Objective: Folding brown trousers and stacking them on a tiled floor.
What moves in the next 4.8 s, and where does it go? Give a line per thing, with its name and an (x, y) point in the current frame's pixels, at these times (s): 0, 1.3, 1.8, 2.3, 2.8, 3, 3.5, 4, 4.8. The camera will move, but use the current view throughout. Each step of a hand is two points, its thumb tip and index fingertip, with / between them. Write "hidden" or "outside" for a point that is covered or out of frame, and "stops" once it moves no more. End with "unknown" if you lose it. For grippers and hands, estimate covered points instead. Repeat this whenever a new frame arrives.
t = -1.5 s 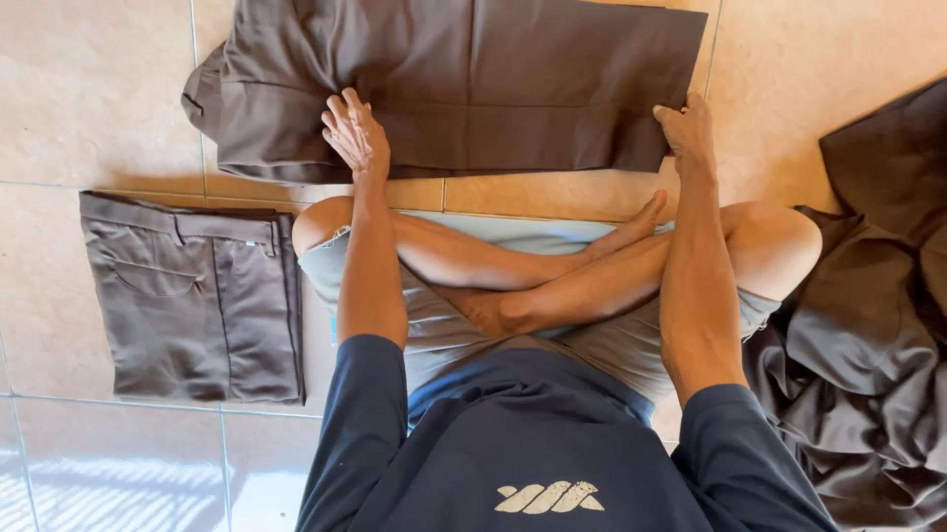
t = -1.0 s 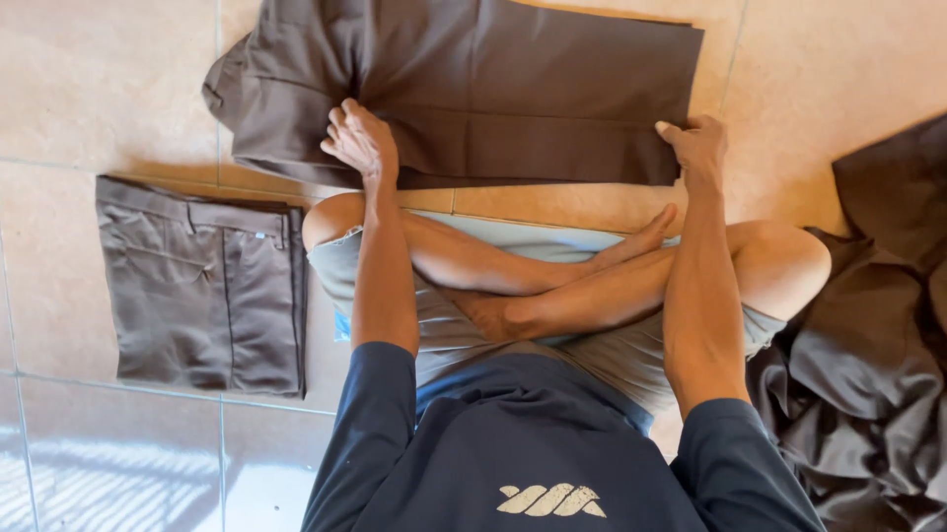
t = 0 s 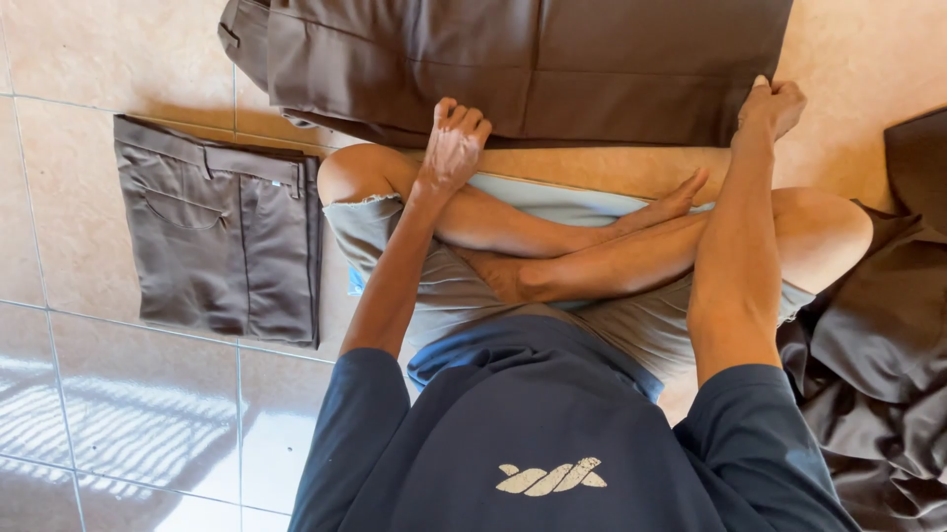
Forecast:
brown trousers: (500, 71) (497, 43) (491, 33) (485, 26) (473, 32) (485, 37) (484, 34) (492, 38) (492, 29)
left hand: (478, 127)/(482, 133) (423, 86)/(406, 79) (416, 85)/(411, 86) (418, 101)/(409, 93) (414, 99)/(403, 90) (422, 104)/(409, 94) (431, 108)/(423, 94) (464, 113)/(451, 96) (511, 136)/(514, 135)
right hand: (765, 81)/(762, 93) (753, 87)/(752, 91) (760, 84)/(761, 91) (769, 72)/(770, 83) (773, 79)/(774, 81) (771, 78)/(774, 80) (768, 91)/(769, 97) (778, 82)/(772, 89) (782, 78)/(785, 83)

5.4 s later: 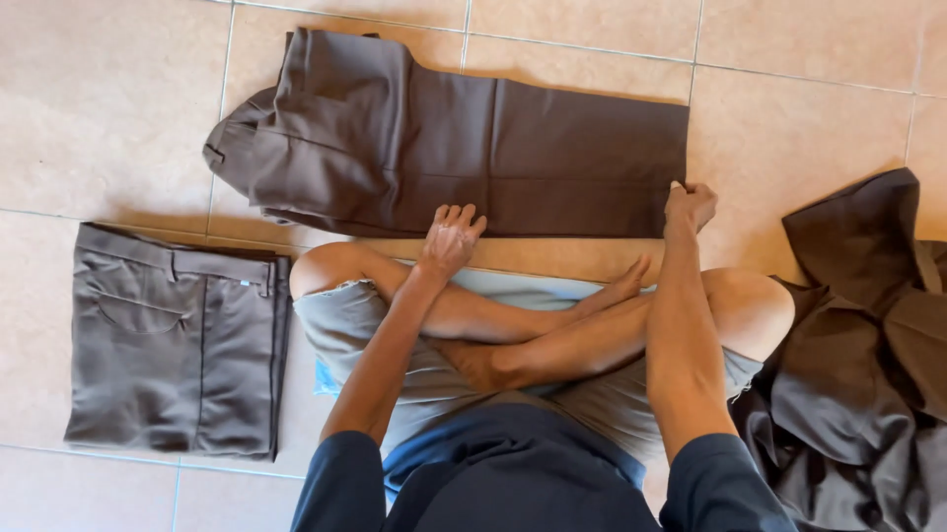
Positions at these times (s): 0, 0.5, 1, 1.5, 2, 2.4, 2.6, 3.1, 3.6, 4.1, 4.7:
brown trousers: (447, 148) (444, 153) (447, 152) (379, 144) (383, 148) (441, 152) (445, 148) (448, 157) (453, 154) stops
left hand: (476, 225)/(481, 221) (478, 239)/(477, 228) (484, 240)/(481, 219) (513, 249)/(507, 231) (523, 255)/(514, 243) (460, 206)/(450, 187) (445, 222)/(426, 194) (511, 195)/(494, 186) (483, 202)/(476, 199) (468, 195)/(446, 161) (510, 181)/(496, 181)
right hand: (676, 182)/(684, 186) (656, 187)/(668, 174) (689, 170)/(698, 171) (476, 87)/(470, 78) (543, 169)/(552, 169) (629, 181)/(653, 161) (540, 208)/(567, 169) (564, 188)/(570, 176) (638, 175)/(662, 174) (656, 188)/(669, 194) (658, 177)/(671, 191)

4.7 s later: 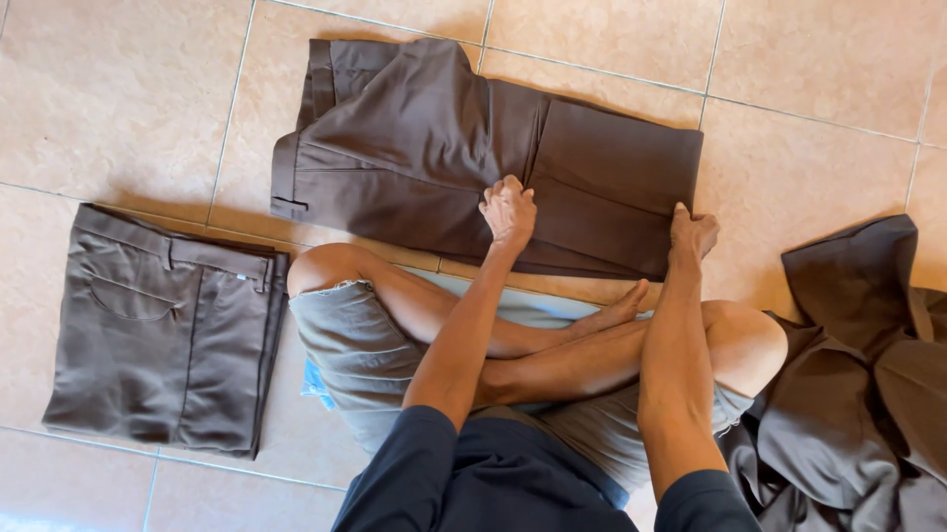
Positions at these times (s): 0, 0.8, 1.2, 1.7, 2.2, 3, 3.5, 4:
brown trousers: (482, 163) (557, 172) (473, 155) (498, 164) (509, 167) (498, 173) stops
left hand: (531, 192)/(518, 192) (567, 216)/(555, 195) (517, 241)/(523, 240) (504, 248)/(506, 253) (404, 149)/(402, 154) (462, 214)/(434, 183) (519, 240)/(472, 189) (521, 246)/(475, 194)
right hand: (678, 201)/(689, 215) (773, 148)/(785, 159) (463, 141)/(468, 133) (579, 204)/(596, 206) (531, 202)/(555, 175) (572, 202)/(599, 195) (598, 173)/(608, 159) (607, 185)/(611, 179)

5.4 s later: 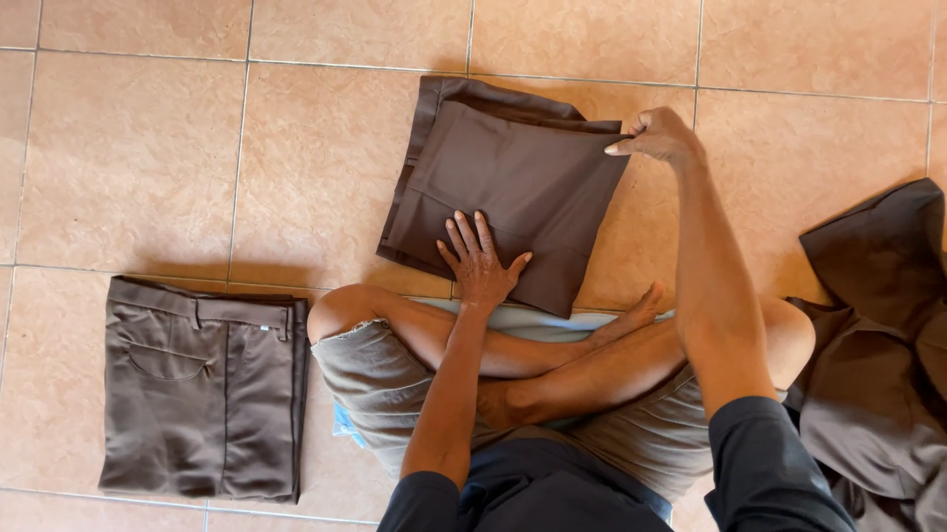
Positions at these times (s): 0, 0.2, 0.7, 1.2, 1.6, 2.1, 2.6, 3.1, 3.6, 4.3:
brown trousers: (503, 192) (502, 193) (505, 189) (504, 179) (498, 181) (499, 182) (505, 182) (467, 127) (504, 153) (506, 160)
left hand: (531, 255)/(478, 214) (531, 254)/(478, 213) (536, 253)/(482, 211) (457, 210)/(432, 193) (429, 199)/(395, 194) (423, 203)/(392, 198) (432, 197)/(411, 188) (538, 179)/(525, 154) (540, 267)/(536, 254) (479, 247)/(469, 252)
right hand: (613, 154)/(631, 144) (619, 142)/(646, 138) (611, 152)/(632, 162) (590, 203)/(614, 201) (566, 213)/(578, 196) (549, 212)/(568, 195) (519, 183)/(545, 187) (520, 102)/(512, 64) (591, 208)/(601, 208) (571, 223)/(585, 231)

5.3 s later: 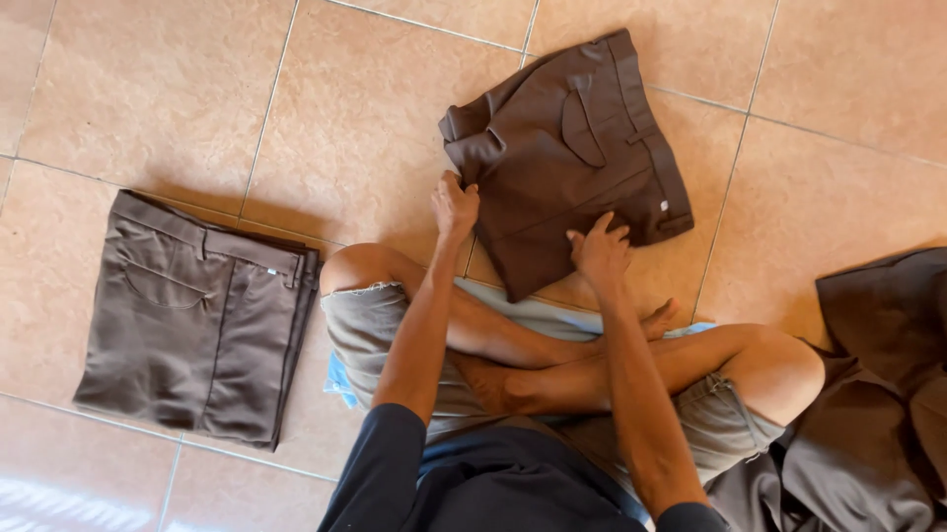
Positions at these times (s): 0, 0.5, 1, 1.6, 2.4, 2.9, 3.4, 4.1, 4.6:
brown trousers: (570, 163) (583, 155) (581, 154) (578, 157) (576, 160) (575, 154) (571, 159) (567, 161) (548, 151)
left hand: (477, 188)/(462, 185) (496, 209)/(474, 200) (492, 215)/(477, 206) (485, 213)/(469, 207) (467, 214)/(458, 210) (455, 213)/(454, 215) (444, 202)/(438, 197) (492, 244)/(450, 231) (480, 224)/(439, 211)
right hand: (575, 233)/(612, 214) (634, 235)/(661, 239) (621, 243)/(647, 244) (621, 246)/(643, 247) (619, 249)/(640, 250) (624, 253)/(639, 249) (612, 278)/(630, 271) (610, 282)/(628, 271) (677, 177)/(699, 167)

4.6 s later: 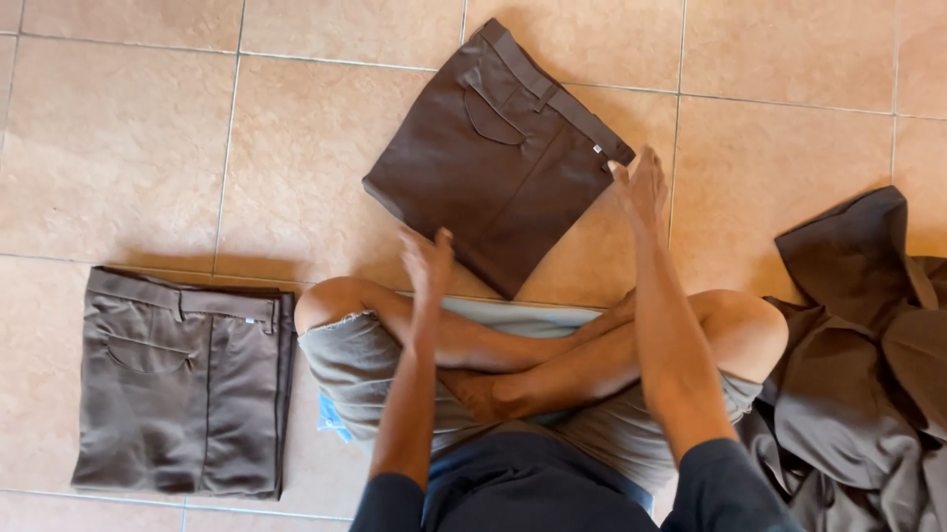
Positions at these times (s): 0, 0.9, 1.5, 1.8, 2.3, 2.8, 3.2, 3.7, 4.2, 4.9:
brown trousers: (497, 158) (474, 145) (498, 176) (497, 180) (500, 181) (496, 178) (501, 176) (501, 175) (390, 175) outside
left hand: (443, 235)/(402, 228) (450, 217)/(425, 181) (456, 204)/(430, 173) (453, 207)/(429, 173) (455, 205)/(429, 171) (407, 199)/(379, 186) (419, 191)/(392, 187) (415, 189)/(387, 176) (280, 213)/(261, 204) outside
right hand: (618, 167)/(638, 156) (570, 194)/(586, 193) (555, 213)/(585, 178) (552, 220)/(573, 189) (556, 210)/(581, 178) (561, 217)/(597, 197) (567, 203)/(599, 196) (569, 194)/(594, 179) (480, 137)/(483, 113) outside

